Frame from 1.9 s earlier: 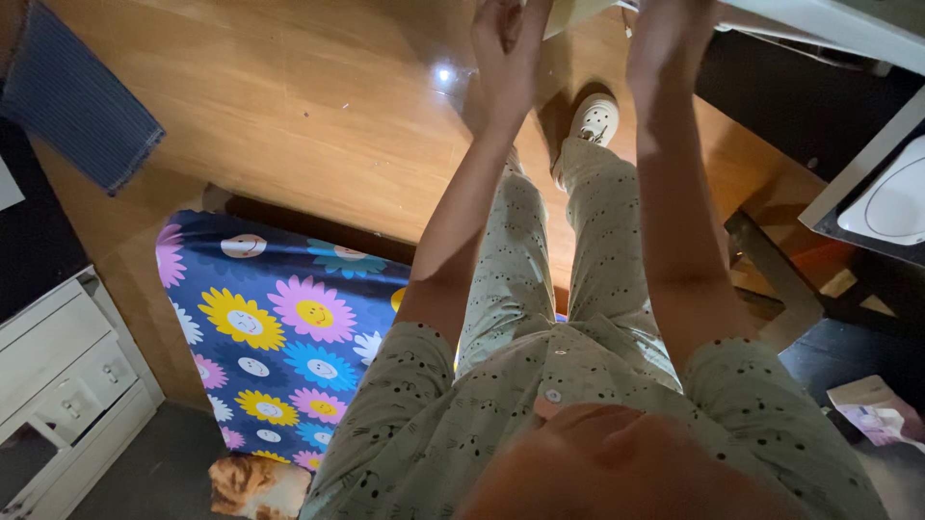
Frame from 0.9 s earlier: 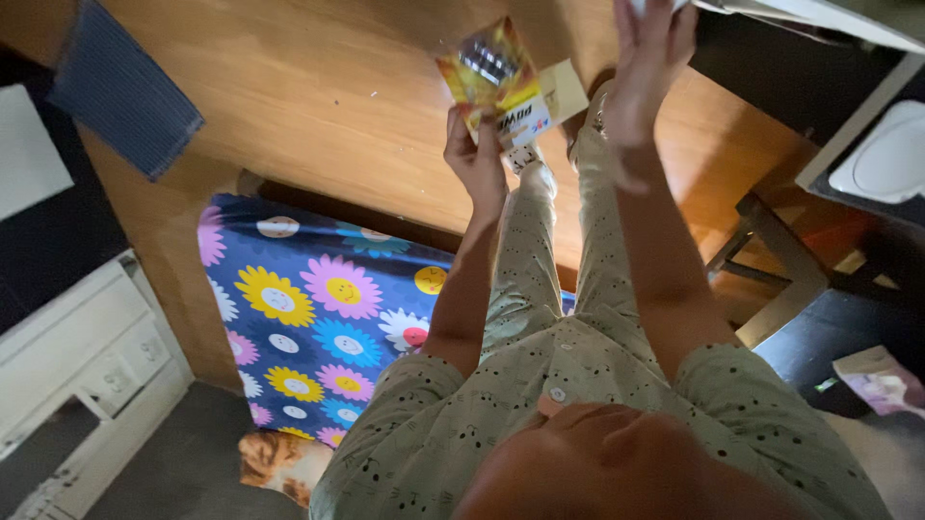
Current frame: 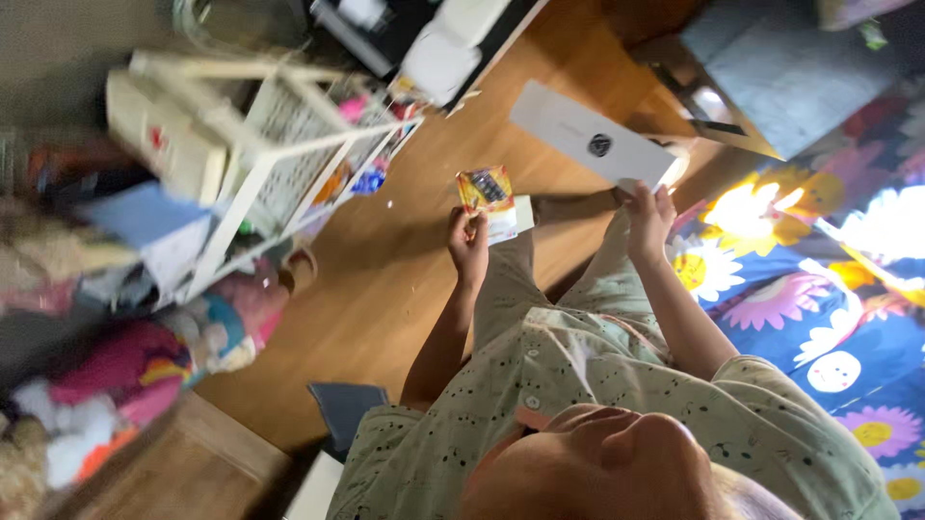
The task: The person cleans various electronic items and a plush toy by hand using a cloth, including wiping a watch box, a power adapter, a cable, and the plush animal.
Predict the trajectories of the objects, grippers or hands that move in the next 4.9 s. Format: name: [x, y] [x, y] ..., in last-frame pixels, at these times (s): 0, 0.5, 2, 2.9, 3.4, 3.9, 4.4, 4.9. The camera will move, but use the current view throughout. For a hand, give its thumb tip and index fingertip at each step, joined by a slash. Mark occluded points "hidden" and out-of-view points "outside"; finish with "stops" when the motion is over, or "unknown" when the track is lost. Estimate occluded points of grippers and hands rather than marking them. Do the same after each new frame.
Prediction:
long white watch box: [590, 139] [897, 6] outside stops
yellow and orange battery pack: [487, 198] [799, 23] outside outside outside stops
pale yellow flat packet: [519, 214] [875, 17] outside outside outside stops
left hand: [483, 218]/[481, 215] [654, 111]/[654, 109] [663, 63]/[658, 68] [695, 68]/[674, 81] [712, 66]/[683, 53] [649, 58]/[608, 56] outside outside
right hand: [643, 187]/[640, 177] [788, 142]/[787, 138] [733, 82]/[736, 69] [755, 92]/[767, 75] [778, 85]/[796, 59] [749, 7]/outside outside outside

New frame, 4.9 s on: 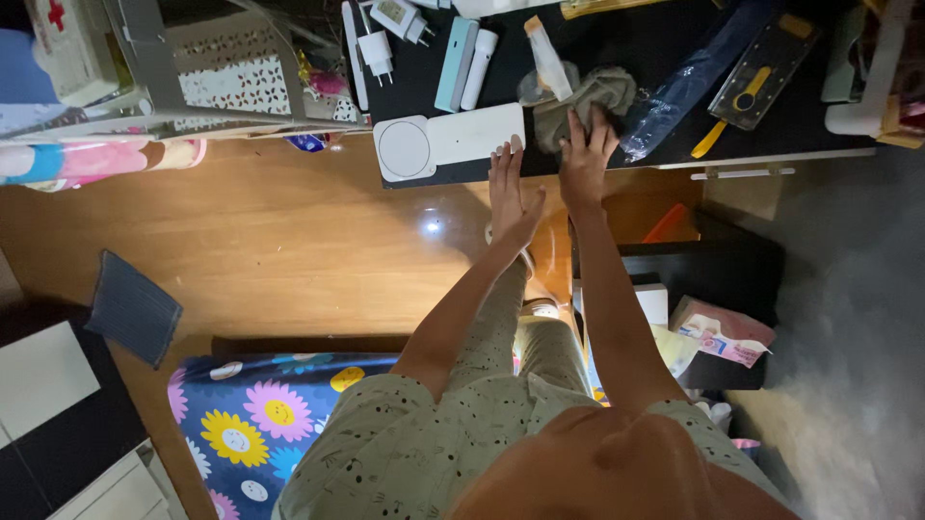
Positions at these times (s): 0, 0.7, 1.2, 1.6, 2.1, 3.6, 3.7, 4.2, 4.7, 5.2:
grey cleaning cloth: [584, 107] [569, 168] [500, 266] [446, 314] [304, 339] [313, 281] [297, 275] [390, 204] hidden hidden
left hand: [542, 187]/[515, 148] [531, 196]/[515, 154] [489, 280]/[484, 261] [429, 322]/[426, 317] [345, 364]/[339, 358] [303, 305]/[285, 299] [283, 293]/[263, 290] [302, 237]/[251, 216] [327, 216]/[255, 188] [332, 215]/[279, 183]
right hand: [566, 143]/[569, 111] [560, 207]/[566, 192] [521, 285]/[529, 266] [490, 312]/[484, 303] [382, 349]/[365, 321] [364, 289]/[361, 266] [357, 291]/[350, 271] [426, 191]/[463, 177] [445, 122]/[450, 129] [439, 117]/[433, 126]

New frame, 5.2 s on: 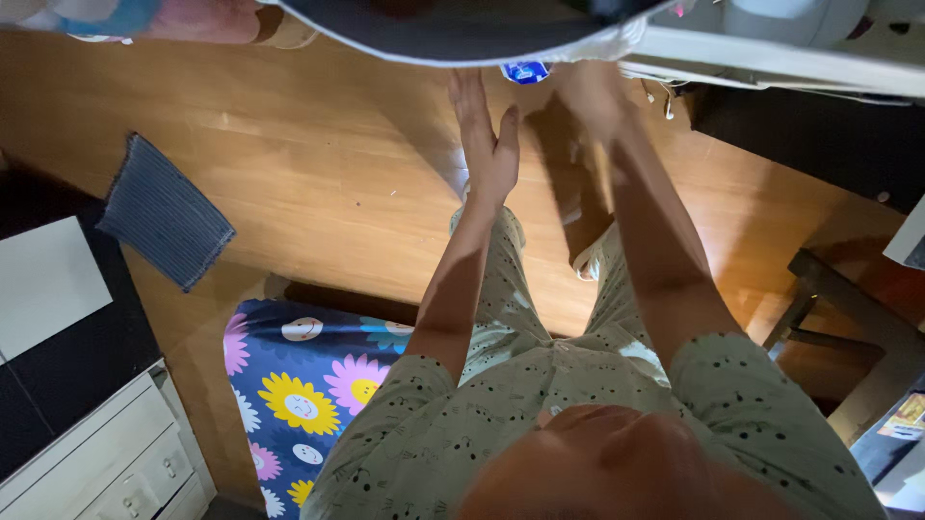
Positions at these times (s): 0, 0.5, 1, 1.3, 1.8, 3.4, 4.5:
grey cleaning cloth: hidden hidden hidden hidden hidden [579, 90] [541, 192]
left hand: [513, 110]/[470, 63] [521, 108]/[461, 51] [541, 119]/[481, 56] [539, 115]/[481, 52] [530, 107]/[480, 57] [536, 141]/[500, 86] [479, 195]/[449, 154]
right hand: [607, 38]/[595, 50] [720, 20]/[723, 29] [596, 22]/[597, 28] [590, 35]/[589, 41] [603, 54]/[600, 58] [664, 71]/[653, 68] [561, 199]/[544, 176]

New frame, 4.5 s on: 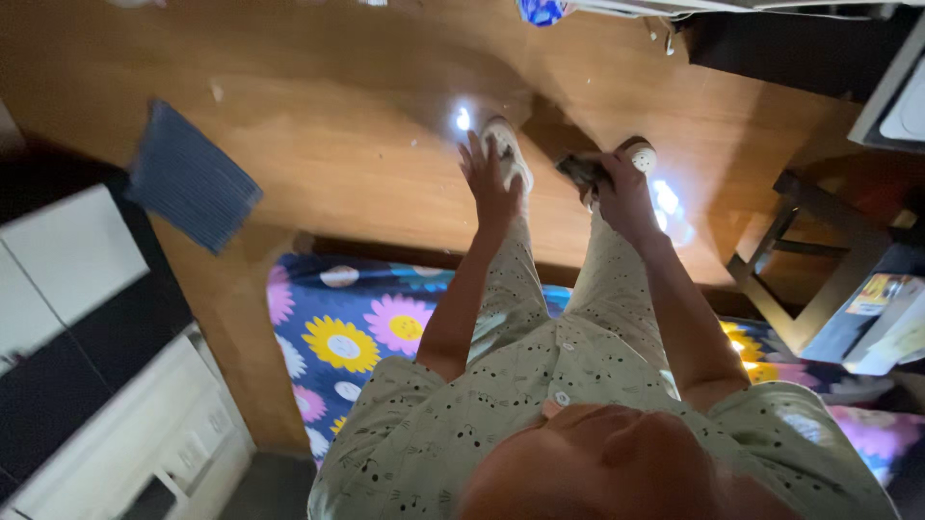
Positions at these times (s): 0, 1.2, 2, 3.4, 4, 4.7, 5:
long white watch box: [893, 329] [893, 329] [893, 329] outside outside outside outside
pale yellow flat packet: [908, 339] [908, 339] [908, 339] [908, 339] [908, 339] outside outside
grey cleaning cloth: [584, 172] [787, 312] outside outside outside outside outside
left hand: [518, 174]/[489, 132] [707, 230]/[777, 180] outside outside outside outside outside
right hand: [604, 179]/[587, 156] [777, 328]/[809, 315] outside outside outside outside outside

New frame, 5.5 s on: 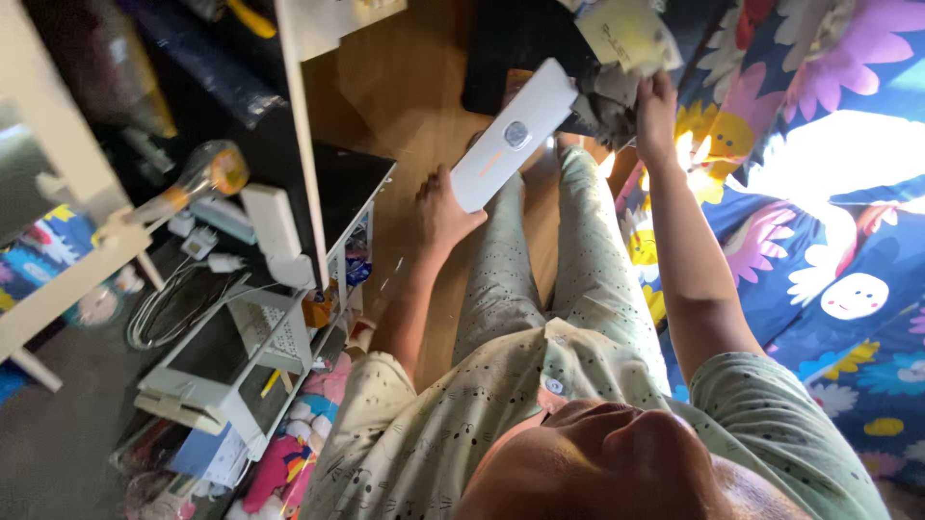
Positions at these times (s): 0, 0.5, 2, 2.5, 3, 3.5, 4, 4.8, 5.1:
long white watch box: [513, 134] [480, 182] [331, 269] [375, 99] [393, 74] [419, 106] [335, 309] [378, 279] [377, 242]
pale yellow flat packet: [629, 35] [568, 97] hidden hidden hidden hidden hidden hidden hidden
grey cleaning cloth: [607, 104] [546, 172] outside outside outside outside outside [500, 94] [473, 131]
left hand: [477, 208]/[449, 172] [462, 246]/[412, 212] [295, 296]/[292, 174] [346, 209]/[349, 187] [322, 177]/[372, 198] [342, 197]/[387, 162] [351, 314]/[337, 214] [328, 299]/[325, 215] [392, 231]/[360, 147]
right hand: [640, 78]/[638, 79] [580, 129]/[550, 125] [489, 65]/[412, 14] outside [516, 9]/[466, 12] [497, 58]/[454, 42] [532, 47]/[487, 51] [496, 123]/[476, 79] [516, 146]/[442, 148]

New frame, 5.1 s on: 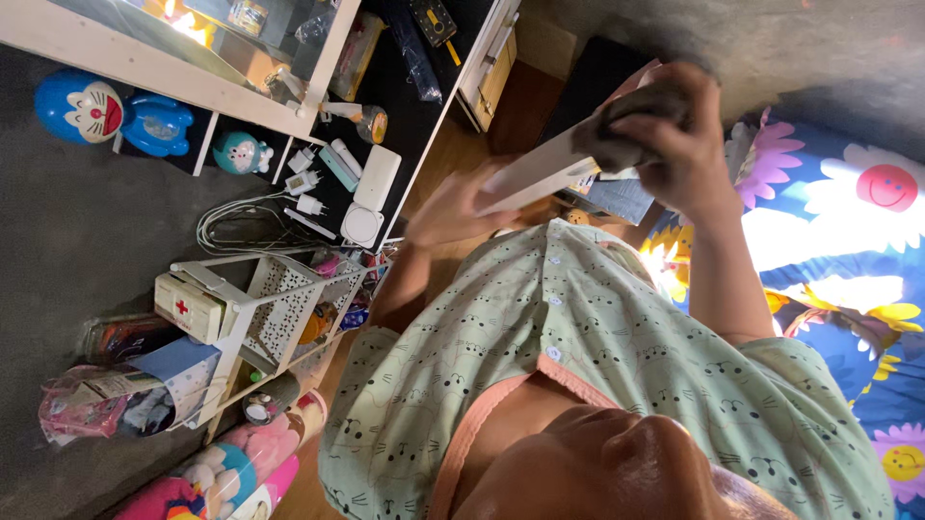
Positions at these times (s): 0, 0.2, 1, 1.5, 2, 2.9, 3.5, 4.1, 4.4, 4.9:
long white watch box: [561, 165] [539, 191] [540, 162] [516, 136] [605, 154] [569, 127] [574, 138] [587, 153] [584, 157] [585, 168]
grey cleaning cloth: [630, 127] [562, 177] [602, 121] [572, 133] [583, 161] [662, 81] [695, 83] [596, 143] [590, 155] [694, 125]
left hand: [516, 217]/[516, 165] [562, 208]/[551, 149] [538, 177]/[519, 140] [506, 159]/[497, 138] [512, 211]/[510, 174] [462, 175]/[470, 166] [474, 187]/[478, 182] [518, 217]/[501, 186] [505, 224]/[491, 189] [500, 221]/[491, 183]
right hand: [640, 152]/[622, 120] [573, 198]/[556, 174] [603, 136]/[627, 87] [565, 162]/[584, 111] [628, 177]/[572, 143] [673, 116]/[667, 78] [692, 138]/[696, 94] [606, 177]/[607, 165] [614, 166]/[604, 147] [685, 152]/[687, 130]

